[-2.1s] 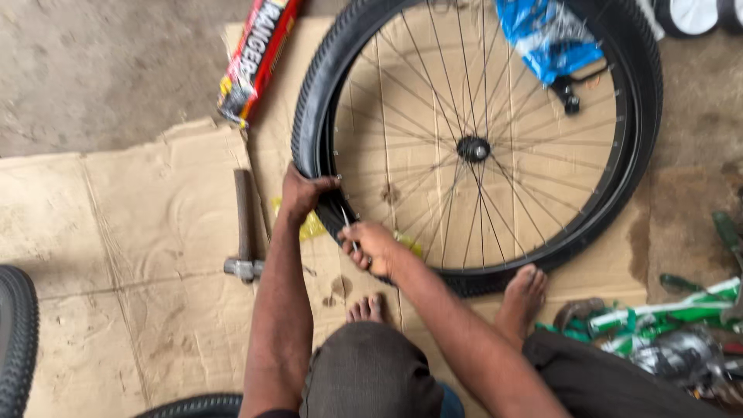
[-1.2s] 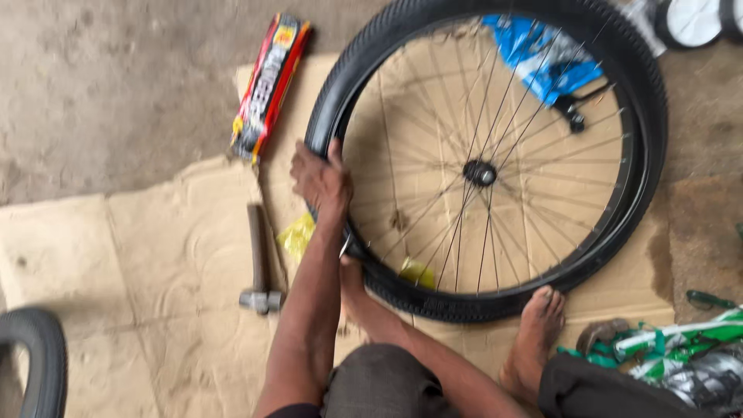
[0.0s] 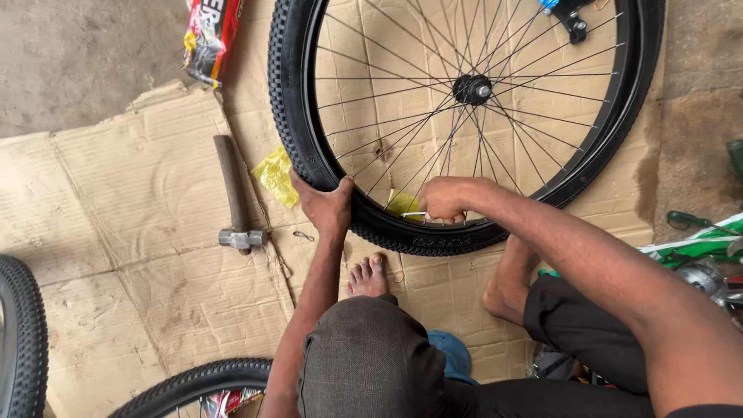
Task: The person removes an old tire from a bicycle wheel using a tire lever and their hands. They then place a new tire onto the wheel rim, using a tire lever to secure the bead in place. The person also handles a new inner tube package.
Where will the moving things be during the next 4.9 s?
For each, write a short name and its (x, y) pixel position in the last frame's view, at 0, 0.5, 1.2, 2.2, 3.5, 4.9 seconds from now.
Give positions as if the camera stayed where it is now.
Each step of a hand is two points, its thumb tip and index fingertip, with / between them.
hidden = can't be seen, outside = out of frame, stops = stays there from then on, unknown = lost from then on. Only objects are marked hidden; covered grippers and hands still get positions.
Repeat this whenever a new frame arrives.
metal tire lever: (418, 215) (414, 226) (395, 270) (381, 198) (378, 204) (355, 212)
left hand: (348, 177)/(289, 166) (371, 203)/(314, 198) (370, 193)/(297, 181) (350, 185)/(304, 174) (354, 187)/(301, 174) (352, 181)/(312, 171)
right hand: (434, 215)/(429, 218) (425, 240)/(434, 240) (399, 277)/(401, 275) (390, 201)/(389, 205) (388, 203)/(390, 210) (350, 216)/(353, 218)

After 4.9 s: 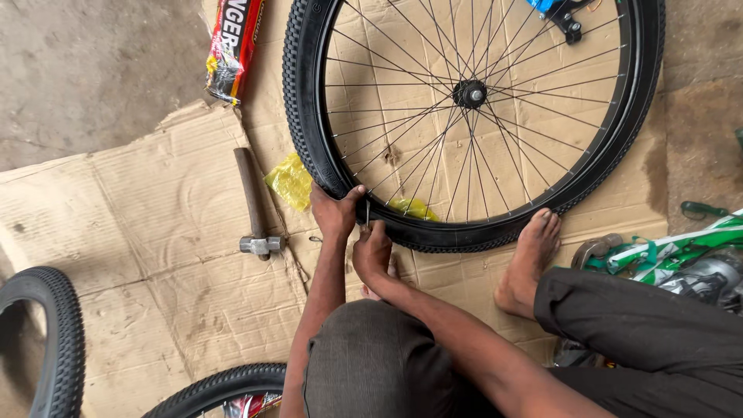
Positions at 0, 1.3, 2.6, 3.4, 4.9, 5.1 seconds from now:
metal tire lever: (368, 217) (364, 219) (409, 210) (422, 233) hidden hidden
left hand: (364, 187)/(326, 179) (307, 123)/(283, 125) (357, 171)/(301, 168) (377, 199)/(321, 200) (346, 193)/(347, 189) (352, 190)/(354, 186)
right hand: (363, 220)/(366, 223) (350, 245)/(354, 254) (433, 216)/(432, 213) (437, 243)/(441, 243) (393, 221)/(403, 208) (390, 215)/(403, 213)

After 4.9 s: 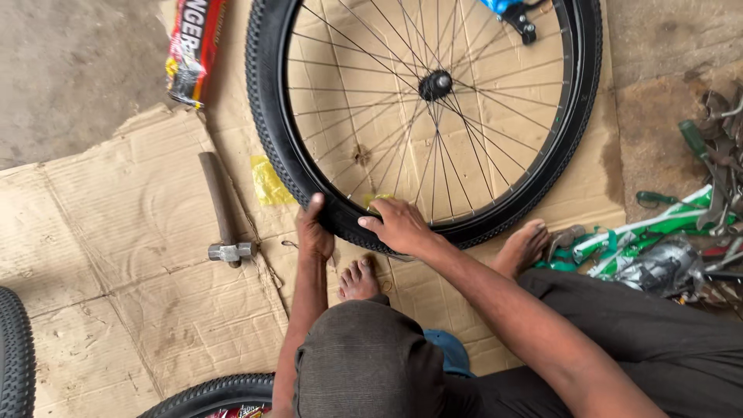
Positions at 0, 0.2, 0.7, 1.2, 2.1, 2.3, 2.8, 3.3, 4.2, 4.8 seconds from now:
bicycle wheel with black tire: (435, 85) (437, 85) (436, 86) (429, 89) (342, 114) (340, 121) stops
bare spoked wheel rim: hidden hidden hidden hidden hidden hidden outside outside (728, 376) outside
left hand: (317, 195)/(319, 192) (324, 192)/(326, 188) (338, 192)/(324, 192) (338, 191)/(318, 192) (281, 237)/(244, 250) (298, 179)/(275, 168) (606, 177)/(610, 137) (536, 207)/(528, 188) outside (625, 393)/(631, 381)
right hand: (366, 221)/(376, 208) (363, 216)/(376, 214) (363, 217)/(378, 218) (452, 128)/(465, 121) (430, 146)/(425, 128) (561, 114)/(561, 84) (639, 201)/(650, 181) (589, 251)/(593, 246) (562, 356)/(593, 380) (573, 327)/(607, 337)

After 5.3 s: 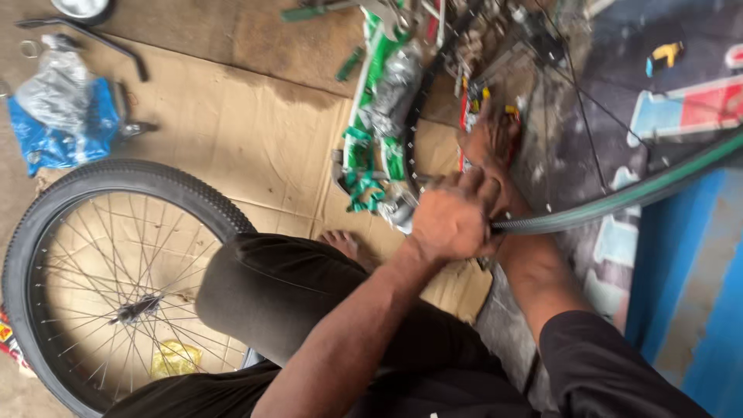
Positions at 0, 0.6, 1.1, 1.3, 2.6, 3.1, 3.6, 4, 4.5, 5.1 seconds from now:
bare spoked wheel rim: (548, 49) (535, 50) (243, 309) stops
red Ranger inner tube package: (474, 110) (389, 238) (232, 145) (52, 207) (238, 150) (112, 177) (44, 330) (70, 334) (67, 317) (60, 348)
red Ranger inner tube package: (510, 130) (510, 130) (510, 130) (510, 130) (454, 215) (357, 233) (118, 278) stops
left hand: (501, 235)/(489, 194) (513, 239)/(502, 199) (181, 249)/(65, 225) (136, 295)/(14, 268) (289, 141)/(289, 142) (161, 172)/(161, 171) (17, 343)/outside (26, 346)/(12, 342) (23, 349)/outside (41, 342)/(10, 345)
right hand: (465, 131)/(499, 90) (419, 230)/(428, 206) (240, 212)/(216, 100) (99, 266)/(44, 174) (438, 225)/(424, 233) (308, 152)/(293, 171) outside (96, 356)/(17, 317) (112, 322)/(64, 294) (44, 331)/(27, 319)

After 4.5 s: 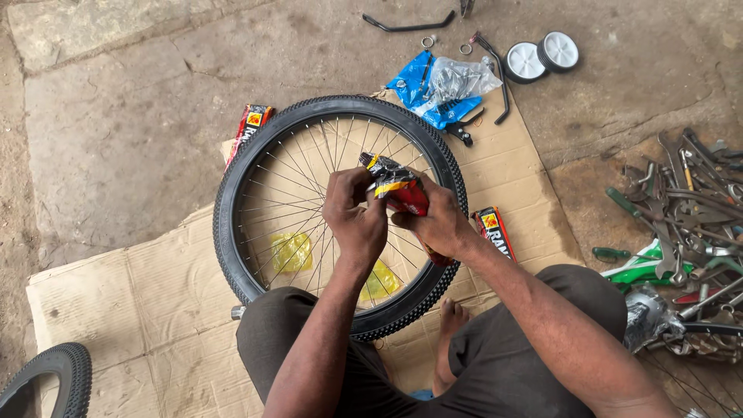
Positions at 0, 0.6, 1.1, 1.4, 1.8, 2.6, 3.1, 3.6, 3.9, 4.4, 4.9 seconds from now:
red Ranger inner tube package: (403, 197) (407, 213) (428, 196) (432, 216) (403, 216) (362, 214) (371, 190) (391, 196) (399, 196) (415, 180) (379, 198)
left hand: (370, 184)/(370, 171) (391, 196)/(391, 183) (398, 200)/(400, 166) (415, 216)/(409, 187) (397, 201)/(388, 191) (350, 166)/(360, 181) (367, 170)/(372, 182) (371, 172)/(372, 185) (418, 220)/(394, 174) (410, 207)/(404, 193) (344, 172)/(357, 175)
right hand: (393, 221)/(397, 179) (410, 197)/(407, 181) (445, 162)/(443, 167) (429, 174)/(425, 177) (400, 210)/(404, 203) (391, 217)/(417, 228) (401, 204)/(406, 176) (393, 209)/(398, 189) (408, 191)/(413, 183) (452, 183)/(459, 178) (405, 233)/(402, 200)

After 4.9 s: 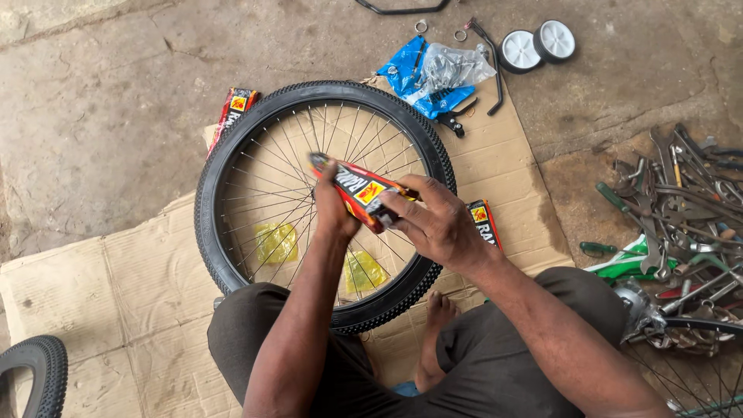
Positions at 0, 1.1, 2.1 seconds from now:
red Ranger inner tube package: (362, 192) (317, 156) outside
left hand: (331, 161)/(345, 165) (335, 162)/(346, 158) (306, 227)/(273, 189)
right hand: (391, 226)/(388, 193) (407, 232)/(397, 172) (369, 183)/(370, 166)

